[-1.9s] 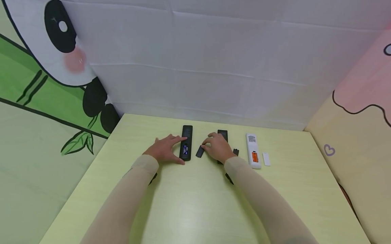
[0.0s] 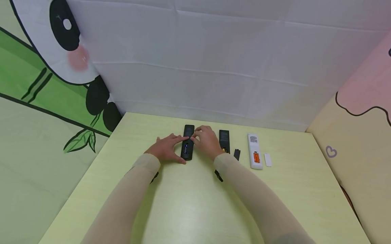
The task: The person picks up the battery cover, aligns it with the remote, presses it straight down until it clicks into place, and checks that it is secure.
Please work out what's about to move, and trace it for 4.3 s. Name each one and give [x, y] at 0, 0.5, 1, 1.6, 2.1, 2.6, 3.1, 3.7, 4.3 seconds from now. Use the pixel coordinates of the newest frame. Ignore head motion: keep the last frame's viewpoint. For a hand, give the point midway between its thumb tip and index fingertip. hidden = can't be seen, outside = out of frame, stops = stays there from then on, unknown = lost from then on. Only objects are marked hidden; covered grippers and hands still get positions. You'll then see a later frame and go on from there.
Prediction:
left hand: [182, 149] [182, 149] [182, 149] [182, 149] [182, 149] [182, 149] [183, 149] [182, 150] [196, 147]
right hand: [186, 139] [182, 139] [182, 140] [182, 142] [182, 144] [183, 144] [183, 144] [207, 136] [225, 138]

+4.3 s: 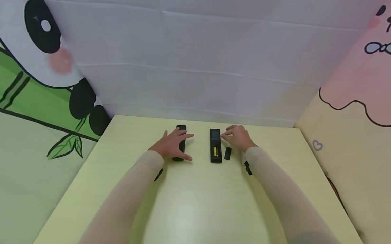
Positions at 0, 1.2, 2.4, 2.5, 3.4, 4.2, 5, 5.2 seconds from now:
black battery cover: [228, 154] [227, 153] [226, 151] [226, 151] [222, 149] [220, 150] stops
left hand: [188, 146] [208, 151] [208, 151] unknown
right hand: [216, 136] [222, 146] [222, 144] [221, 144] [217, 142] [215, 143] stops

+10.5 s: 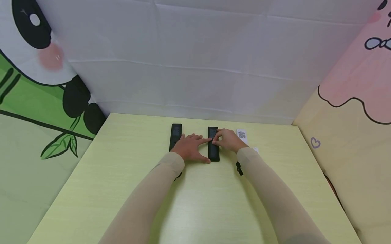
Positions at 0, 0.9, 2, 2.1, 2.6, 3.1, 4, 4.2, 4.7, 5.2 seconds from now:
right hand: [208, 143] [208, 144] [208, 144] [208, 144] [208, 145] [209, 146] [209, 142] [209, 142] [210, 141] [216, 138]

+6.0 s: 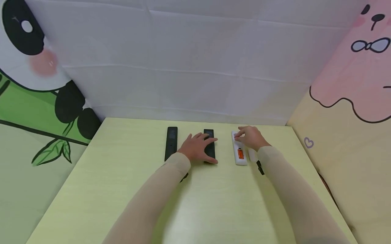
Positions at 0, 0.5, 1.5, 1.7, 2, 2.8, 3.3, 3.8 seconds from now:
right hand: [229, 139] [238, 142] [245, 149] [245, 149] [245, 149] [244, 148] [244, 147] [243, 145]

